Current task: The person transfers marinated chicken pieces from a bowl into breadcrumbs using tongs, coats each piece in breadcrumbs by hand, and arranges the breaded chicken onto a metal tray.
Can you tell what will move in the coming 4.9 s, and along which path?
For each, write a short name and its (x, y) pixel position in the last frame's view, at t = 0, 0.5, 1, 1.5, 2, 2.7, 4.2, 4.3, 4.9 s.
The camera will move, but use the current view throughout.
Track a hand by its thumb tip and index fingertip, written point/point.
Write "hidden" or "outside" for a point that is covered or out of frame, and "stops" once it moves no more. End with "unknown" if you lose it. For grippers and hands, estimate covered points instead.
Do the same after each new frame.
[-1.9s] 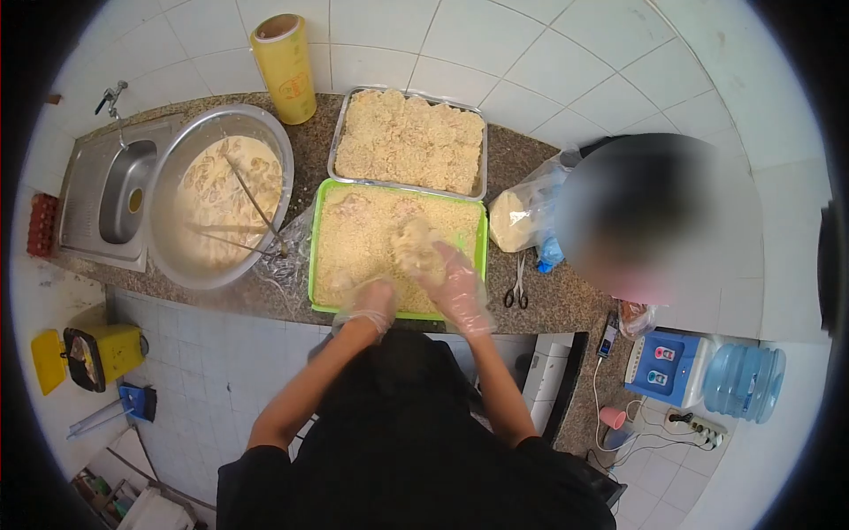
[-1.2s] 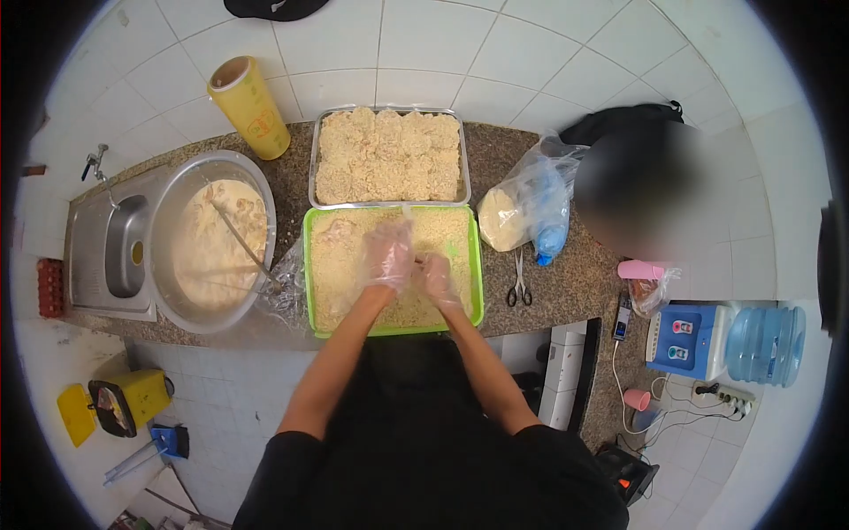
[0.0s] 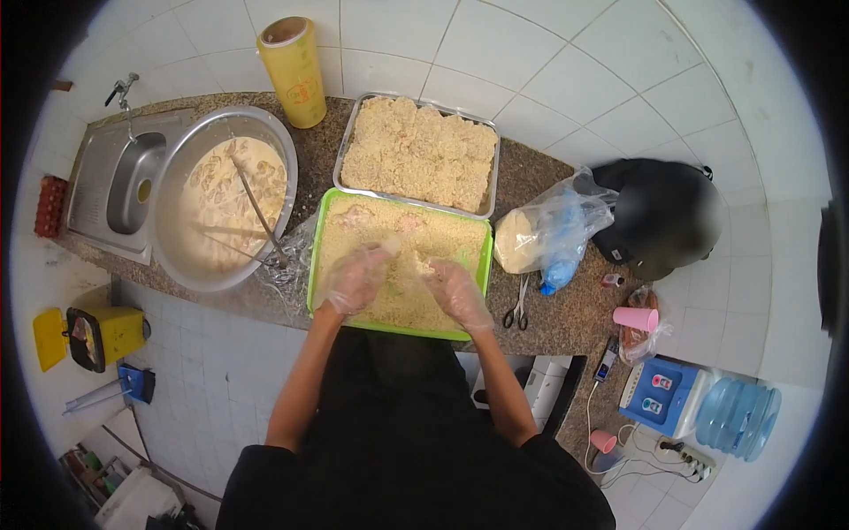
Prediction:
breaded chicken piece: (413, 262) (459, 208) (473, 181) (469, 190) stops
breaded chicken piece: (413, 223) (413, 223) (413, 223) (413, 223) (446, 238) (405, 264) (416, 260) (423, 254) (412, 235)
left hand: (381, 269)/(384, 247) (467, 225)/(460, 215) (413, 257)/(406, 249) (424, 300)/(429, 283) (394, 312)/(392, 298) (407, 282)/(408, 264) (403, 285)/(401, 285) (412, 281)/(409, 281) (430, 239)/(426, 232)
right hand: (424, 277)/(430, 265) (475, 195)/(475, 186) (465, 173)/(475, 157) (428, 236)/(430, 237) (431, 246)/(450, 230) (429, 262)/(441, 246) (427, 256)/(430, 241) (431, 248)/(432, 238) (478, 260)/(476, 257)

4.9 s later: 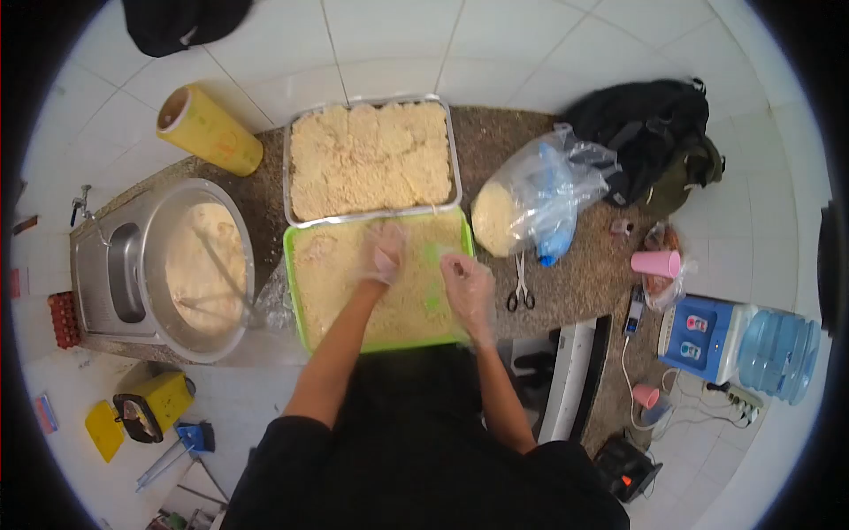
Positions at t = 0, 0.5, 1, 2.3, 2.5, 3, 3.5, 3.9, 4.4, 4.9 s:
breaded chicken piece: (386, 244) (388, 263) (385, 280) (396, 183) stops
breaded chicken piece: (322, 332) (322, 332) (322, 332) (322, 332) (322, 332) (322, 332) (322, 332) (346, 321) (379, 272) (379, 264)
left hand: (404, 243)/(398, 237) (382, 254)/(379, 247) (361, 295)/(350, 272) (403, 198)/(401, 175) (330, 280)/(328, 269) (299, 330)/(296, 320) (305, 330)/(305, 321) (306, 330)/(307, 328) (333, 339)/(329, 342) (385, 305)/(380, 294)
right hand: (447, 265)/(446, 261) (400, 269)/(411, 264) (384, 299)/(387, 278) (408, 242)/(419, 222) (399, 256)/(408, 237) (392, 263)/(387, 258) (358, 288)/(361, 280) (344, 315)/(349, 304) (371, 284)/(383, 260) (387, 293)/(411, 271)

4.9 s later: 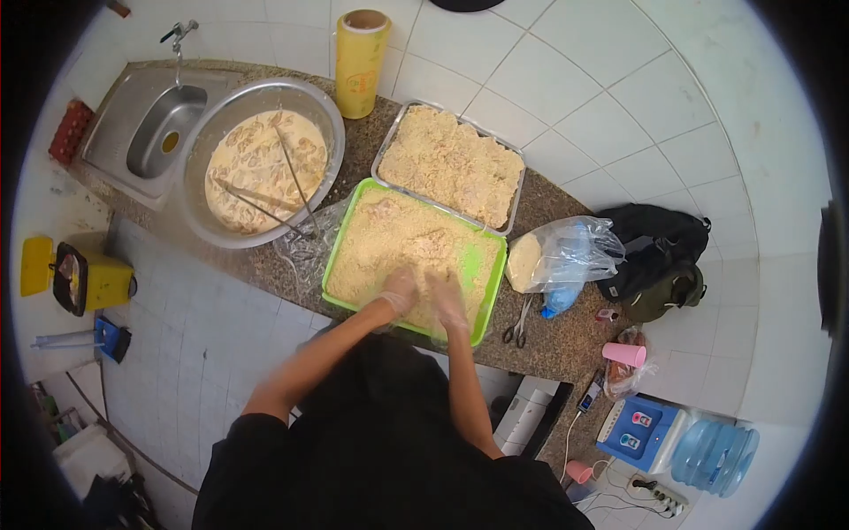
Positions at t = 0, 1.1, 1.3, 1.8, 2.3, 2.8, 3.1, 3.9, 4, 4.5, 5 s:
breaded chicken piece: (430, 248) (441, 245) (447, 242) (434, 266) (441, 254) (439, 250) (441, 252) (450, 208) (457, 184) (454, 174) (451, 177)
breaded chicken piece: (382, 208) (382, 208) (382, 208) (382, 208) (382, 208) (382, 208) (382, 208) (382, 208) (382, 208) (382, 208) (403, 220)
left hand: (413, 286)/(410, 277) (413, 284)/(402, 281) (393, 285)/(385, 282) (424, 297)/(420, 289) (439, 271)/(440, 257) (448, 276)/(452, 242) (423, 288)/(420, 256) (450, 233)/(450, 219) (459, 208)/(457, 199) (470, 178)/(463, 158) (394, 197)/(391, 186)
right hand: (429, 273)/(448, 268) (432, 250)/(448, 243) (433, 255)/(450, 236) (428, 280)/(450, 263) (470, 260)/(484, 242) (485, 266)/(489, 258) (459, 251)/(464, 248) (467, 197)/(467, 193) (470, 169)/(472, 167) (487, 210)/(487, 209) (444, 237)/(446, 227)

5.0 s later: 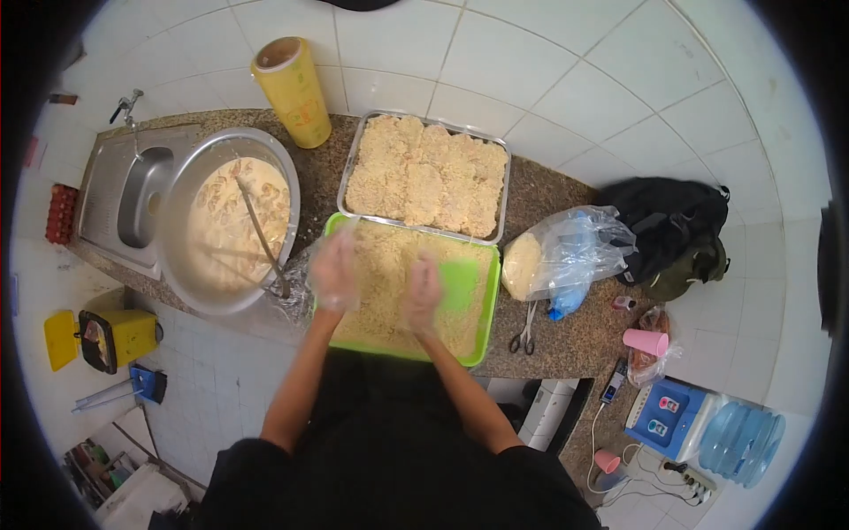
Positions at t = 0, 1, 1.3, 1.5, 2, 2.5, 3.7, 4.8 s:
breaded chicken piece: (378, 253) (431, 281) (412, 292) (418, 304) (421, 285) (426, 276) (412, 277) (410, 264)
left hand: (354, 241)/(352, 227) (380, 331)/(372, 319) (412, 333)/(400, 327) (418, 324)/(414, 313) (418, 317)/(415, 310) (374, 324)/(384, 307) (429, 302)/(425, 263) (366, 304)/(366, 292)
right hand: (422, 264)/(425, 251) (412, 290)/(437, 282) (407, 317)/(434, 300) (422, 298)/(446, 283) (442, 276)/(451, 266) (415, 288)/(434, 272) (442, 267)/(446, 257) (403, 272)/(414, 256)

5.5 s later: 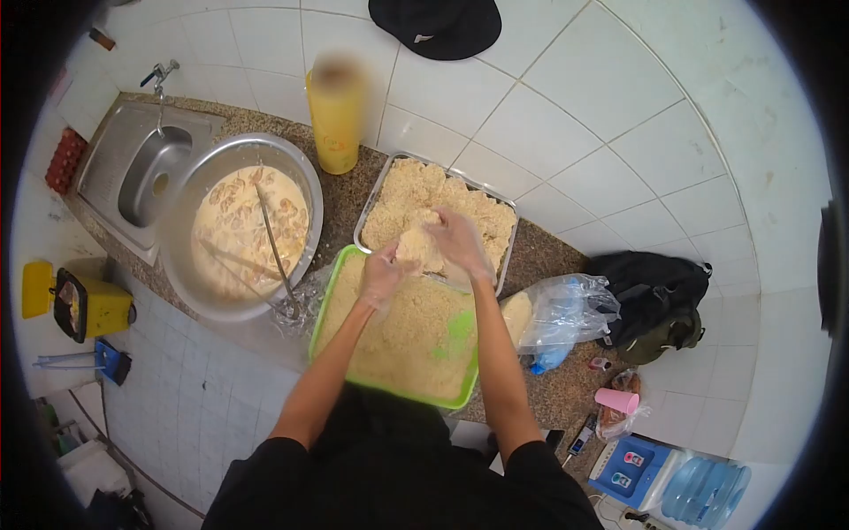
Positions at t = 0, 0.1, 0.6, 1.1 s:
left hand: (420, 267)/(415, 245) (418, 256)/(410, 238) (434, 228)/(436, 204) (447, 223)/(454, 194)
right hand: (427, 227)/(430, 215) (423, 218)/(428, 207) (456, 303)/(459, 298) (417, 308)/(415, 296)

